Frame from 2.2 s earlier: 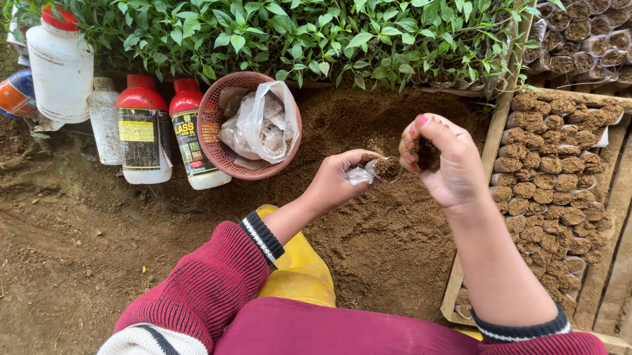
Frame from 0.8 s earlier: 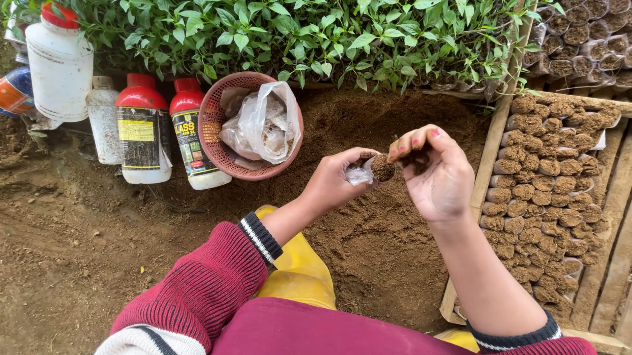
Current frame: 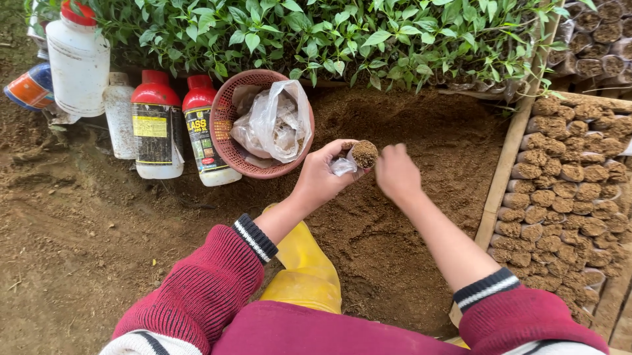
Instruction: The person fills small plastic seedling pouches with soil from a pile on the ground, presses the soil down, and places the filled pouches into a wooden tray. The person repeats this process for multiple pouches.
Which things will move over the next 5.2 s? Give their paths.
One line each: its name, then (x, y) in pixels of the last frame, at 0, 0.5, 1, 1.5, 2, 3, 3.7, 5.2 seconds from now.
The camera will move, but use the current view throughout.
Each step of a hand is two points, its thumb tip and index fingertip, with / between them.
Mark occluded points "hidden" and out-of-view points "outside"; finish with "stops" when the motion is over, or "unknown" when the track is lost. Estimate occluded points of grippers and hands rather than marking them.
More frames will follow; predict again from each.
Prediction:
small plastic seedling pouch: (364, 154) (375, 161) (385, 171) (383, 167) (376, 167) (377, 170) (378, 170) (583, 227)
bunch of empty plastic pouches: (343, 166) (352, 172) (361, 178) (358, 179) (352, 177) (354, 177) (366, 191) hidden
left hand: (368, 172)/(362, 142) (376, 181)/(373, 152) (378, 189)/(378, 164) (379, 187)/(379, 163) (374, 183)/(373, 157) (369, 187)/(369, 163) (378, 191)/(385, 164) unknown
right hand: (384, 160)/(388, 160) (399, 165)/(409, 183) (424, 147)/(397, 167) (393, 199)/(370, 169) (406, 179)/(385, 154) (426, 141)/(413, 162) (399, 201)/(379, 175) (598, 228)/(595, 213)

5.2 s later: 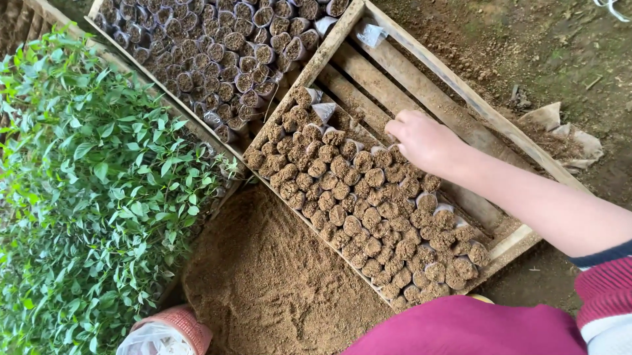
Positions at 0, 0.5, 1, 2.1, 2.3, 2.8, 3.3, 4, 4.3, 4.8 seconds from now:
small plastic seedling pouch: (399, 150) (385, 134) hidden hidden hidden hidden hidden hidden hidden hidden
small plastic seedling pouch: hidden hidden hidden outside outside (218, 354) outside outside outside outside
right hand: (404, 140)/(393, 130) (416, 135)/(374, 127) (314, 217)/(301, 219) outside/(236, 350) outside/(238, 347) (239, 334)/(236, 328) (227, 354)/(228, 341) (230, 350)/(223, 354) (232, 306)/(224, 308) (285, 279)/(270, 277)

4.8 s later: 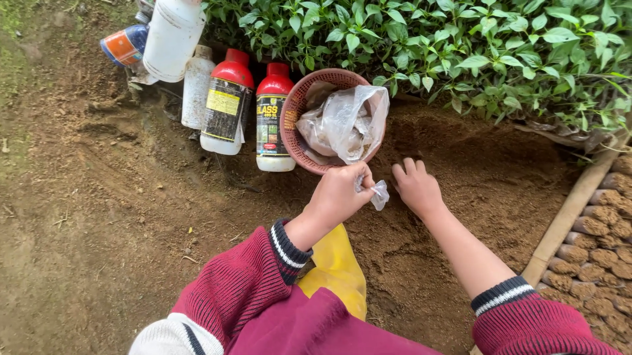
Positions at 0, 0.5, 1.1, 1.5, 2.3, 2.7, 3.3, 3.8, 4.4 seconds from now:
small plastic seedling pouch: (379, 195) (416, 204) (437, 215) (434, 213) (423, 193) (423, 195) (425, 205) (440, 212) (437, 218)
bunch of empty plastic pouches: (359, 182) (403, 194) (429, 210) (428, 210) (408, 191) (402, 195) (412, 207) (419, 212) (418, 210)
left hand: (372, 192)/(368, 188) (403, 199)/(412, 201) (429, 216)/(433, 208) (430, 219)/(434, 209) (413, 199)/(423, 185) (413, 204)/(424, 189) (423, 218)/(436, 203) (425, 222)/(446, 202) (433, 231)/(437, 208)
right hand: (398, 184)/(402, 170) (478, 178)/(466, 188) (500, 186)/(483, 203) (497, 184)/(477, 206) (437, 190)/(430, 183) (414, 211)/(422, 212) (424, 198)/(425, 191) (440, 206)/(451, 208) (496, 181)/(487, 218)

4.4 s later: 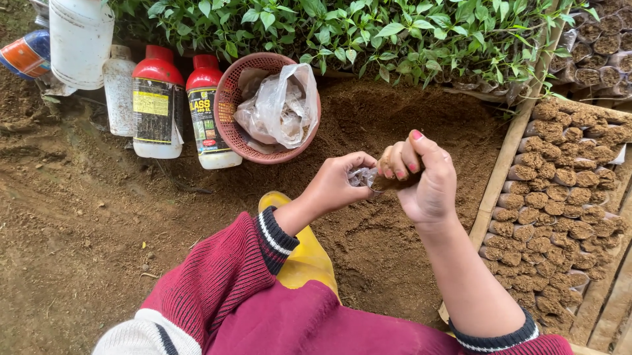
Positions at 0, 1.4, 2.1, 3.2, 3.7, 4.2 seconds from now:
left hand: (376, 193)/(377, 171) (370, 187)/(376, 165) (365, 186)/(372, 162) (368, 184)/(368, 160) (369, 186)/(366, 174) (369, 189)/(374, 145)
right hand: (419, 133)/(417, 171) (409, 161)/(383, 175) (362, 192)/(363, 172) (415, 137)/(418, 166) (414, 154)/(372, 152) (398, 190)/(391, 142)

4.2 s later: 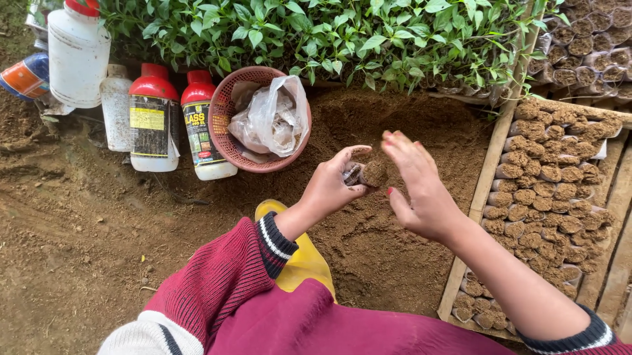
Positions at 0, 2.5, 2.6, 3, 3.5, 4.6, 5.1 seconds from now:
small plastic seedling pouch: hidden hidden hidden hidden (393, 200) (375, 178) (362, 189)
bunch of empty plastic pouches: (352, 174) hidden (362, 197) (413, 199) (369, 200) (346, 178) (338, 181)
right hand: (393, 188)/(383, 143) (550, 217)/(549, 209) (522, 216)/(515, 214) (452, 205)/(448, 193) (412, 198)/(410, 198) (372, 195)/(377, 188) (401, 137)/(398, 125)

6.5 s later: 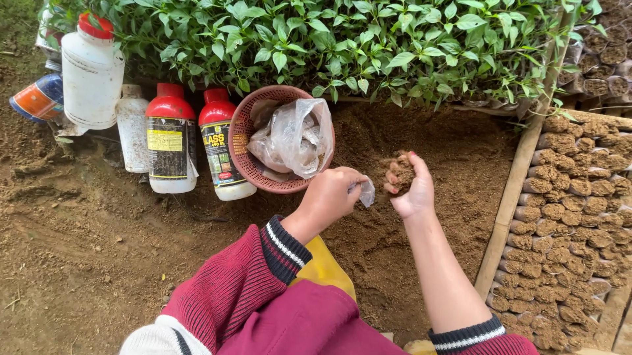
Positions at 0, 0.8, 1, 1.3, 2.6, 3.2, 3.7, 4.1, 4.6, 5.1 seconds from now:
small plastic seedling pouch: (366, 192) (371, 188) (373, 186) (373, 183) (386, 189) (385, 191) (381, 192) (380, 192) (364, 185) (368, 185)
bunch of empty plastic pouches: (352, 186) (363, 187) (363, 186) (363, 185) (362, 190) (364, 193) (361, 193) (358, 192) (347, 187) (351, 187)
left hand: (357, 187)/(366, 182) (362, 192)/(368, 180) (364, 190)/(373, 176) (367, 186)/(377, 171) (375, 198)/(384, 184) (380, 203)/(389, 176) (376, 203)/(384, 185) (375, 199)/(383, 183) (365, 192)/(371, 175) (364, 197)/(372, 173)
right hand: (415, 153)/(406, 160) (416, 146)/(407, 174) (420, 146)/(410, 164) (381, 177)/(388, 171) (431, 156)/(422, 182) (387, 191)/(399, 178) (430, 155)/(423, 188) (396, 178)/(391, 171) (414, 157)/(414, 153) (385, 192)/(384, 183)

